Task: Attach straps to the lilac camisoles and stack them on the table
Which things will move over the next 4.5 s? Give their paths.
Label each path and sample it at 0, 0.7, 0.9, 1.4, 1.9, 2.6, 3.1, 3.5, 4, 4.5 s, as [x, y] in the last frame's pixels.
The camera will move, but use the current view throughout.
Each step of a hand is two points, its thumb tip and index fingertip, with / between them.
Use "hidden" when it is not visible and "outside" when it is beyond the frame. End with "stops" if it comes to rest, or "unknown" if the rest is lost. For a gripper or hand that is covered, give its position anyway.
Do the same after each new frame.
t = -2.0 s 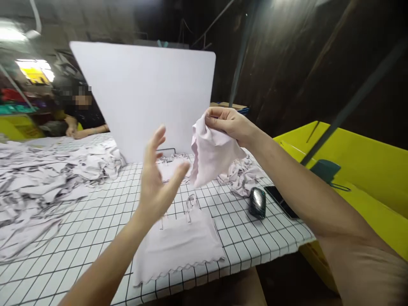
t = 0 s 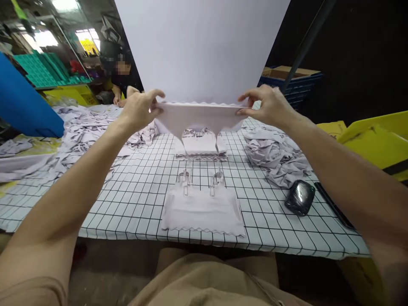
lilac camisole with scalloped hem: [200, 117] [201, 199] [203, 208] [201, 208] [194, 195] [203, 210] [203, 214] [203, 215] [204, 212] [201, 213]
left hand: [163, 110]/[160, 107] [164, 203]/[173, 204] [176, 216]/[187, 206] [174, 170]/[176, 169] [173, 160]/[174, 162] [187, 194]/[188, 192] [184, 190]/[185, 193] [181, 181]/[186, 183] [184, 182]/[188, 185] [182, 183]/[187, 186]
right hand: [236, 114]/[236, 110] [240, 211]/[237, 212] [222, 238]/[219, 206] [200, 161]/[199, 163] [182, 141]/[183, 142] [193, 203]/[185, 203] [188, 188]/[189, 193] [190, 188]/[190, 193] [188, 187]/[188, 192] [187, 196]/[185, 190]

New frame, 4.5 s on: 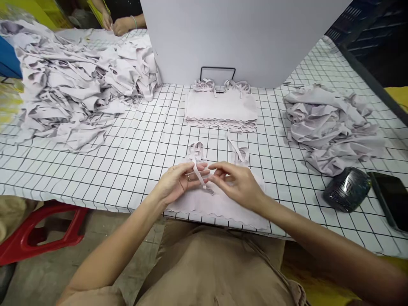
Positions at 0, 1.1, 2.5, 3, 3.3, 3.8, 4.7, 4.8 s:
lilac camisole with scalloped hem: [218, 199] [215, 194] [212, 194] [211, 194] [210, 193] [209, 193] [216, 188] [215, 187]
left hand: [197, 162]/[204, 167] [196, 172]/[198, 178] [198, 177]/[198, 180] [198, 177]/[197, 180] [197, 177]/[197, 180] [197, 177]/[197, 181] [195, 175]/[190, 169] [193, 175]/[188, 161]
right hand: [205, 182]/[201, 173] [196, 174]/[189, 172] [201, 170]/[197, 175] [199, 172]/[197, 176] [198, 173]/[196, 177] [200, 172]/[199, 177] [189, 139]/[190, 143] [195, 148]/[188, 142]

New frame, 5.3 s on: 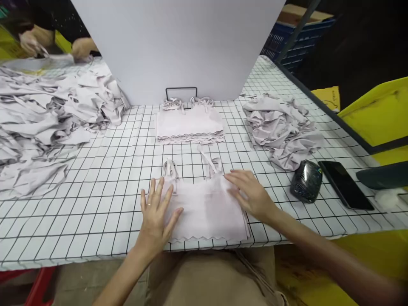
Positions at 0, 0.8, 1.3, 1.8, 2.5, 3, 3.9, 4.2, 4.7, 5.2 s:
lilac camisole with scalloped hem: [199, 209] [209, 209] [226, 218] [225, 218] [205, 211] [198, 211] [196, 209] stops
left hand: [178, 204]/[175, 182] [218, 141]/[214, 144] [236, 158]/[234, 165] [233, 162]/[231, 163] [211, 197]/[207, 190] [208, 199]/[204, 198] [210, 196]/[207, 200] stops
right hand: [226, 189]/[220, 176] [219, 162]/[222, 167] [235, 158]/[229, 150] [233, 163]/[223, 161] [221, 178]/[220, 181] [215, 188]/[214, 192] [212, 191]/[212, 197] stops

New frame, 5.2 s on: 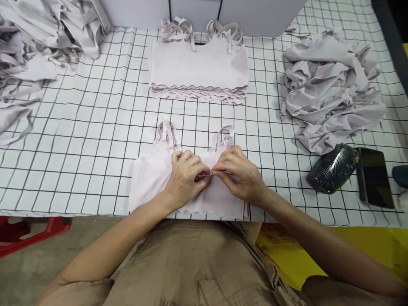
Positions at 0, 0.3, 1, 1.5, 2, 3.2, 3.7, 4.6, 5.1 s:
left hand: [209, 172]/[207, 175] [209, 171]/[207, 176] [211, 171]/[207, 175] [211, 172]/[207, 174] [211, 173]/[208, 160] [174, 175]/[190, 158] unknown
right hand: [215, 170]/[212, 175] [215, 170]/[212, 175] [222, 167]/[218, 177] [213, 166]/[223, 167] [223, 119]/[225, 127] [332, 61]/[336, 54] unknown

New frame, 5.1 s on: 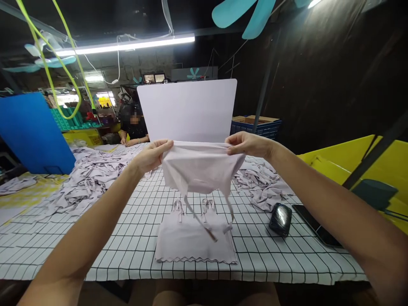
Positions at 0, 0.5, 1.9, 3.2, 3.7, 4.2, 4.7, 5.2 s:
lilac camisole with scalloped hem: [201, 167] [195, 152] [195, 233] [190, 224] [190, 226] [190, 226] [190, 228] [193, 234]
left hand: [174, 142]/[174, 150] [170, 148]/[166, 150] [175, 237]/[180, 222] [180, 192]/[180, 195] [176, 199]/[177, 201] [177, 201]/[176, 205] [181, 214]/[179, 212] [182, 227]/[180, 225]
right hand: [226, 154]/[230, 152] [218, 143]/[224, 143] [222, 248]/[216, 220] [178, 193]/[175, 191] [179, 197]/[175, 200] [181, 200]/[175, 201] [180, 205]/[181, 206] [184, 216]/[183, 217]

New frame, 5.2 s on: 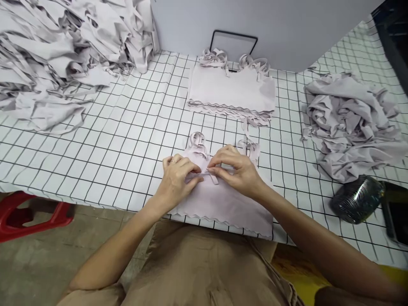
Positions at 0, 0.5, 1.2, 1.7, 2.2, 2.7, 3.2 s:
left hand: [201, 176]/[198, 174] [202, 174]/[199, 178] [199, 175]/[198, 180] [199, 175]/[198, 178] [199, 176]/[198, 175] [206, 144]/[195, 155] [187, 134]/[190, 133]
right hand: [208, 168]/[208, 170] [202, 171]/[201, 176] [205, 174]/[206, 183] [214, 145]/[215, 150] [205, 134]/[200, 129] [206, 213]/[200, 188] [203, 220]/[196, 190]

